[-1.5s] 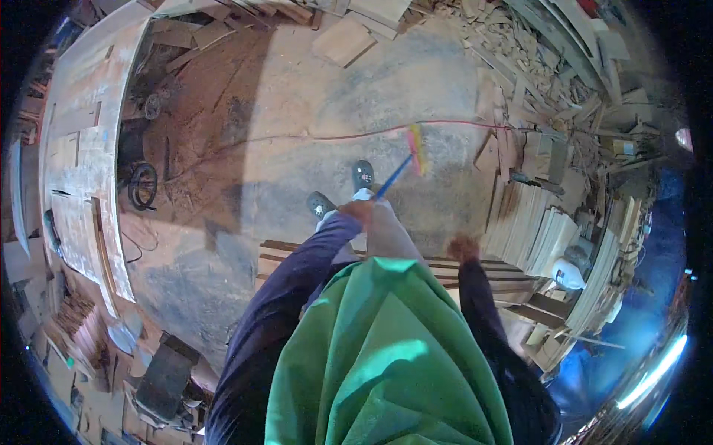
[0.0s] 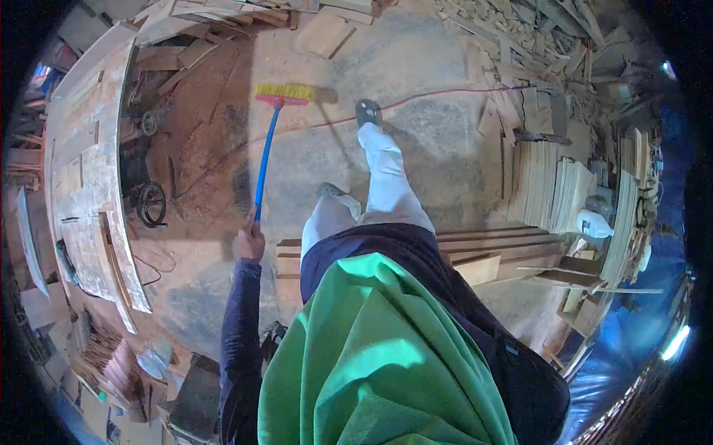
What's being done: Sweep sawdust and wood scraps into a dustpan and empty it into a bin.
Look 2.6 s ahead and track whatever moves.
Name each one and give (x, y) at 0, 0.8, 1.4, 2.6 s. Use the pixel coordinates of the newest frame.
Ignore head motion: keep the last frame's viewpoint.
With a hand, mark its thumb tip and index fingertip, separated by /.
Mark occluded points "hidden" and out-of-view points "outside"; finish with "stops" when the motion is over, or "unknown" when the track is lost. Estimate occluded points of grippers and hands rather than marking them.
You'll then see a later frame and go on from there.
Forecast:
broom with blue handle and yellow bristles: (266, 150) (275, 141) (316, 127) (198, 209)
left hand: (257, 225)/(255, 210) (258, 230)/(257, 211) (292, 192)/(298, 169) (198, 269)/(196, 253)
right hand: (360, 118)/(364, 122) (418, 247)/(419, 249) (429, 248)/(426, 252) (434, 252)/(432, 253)

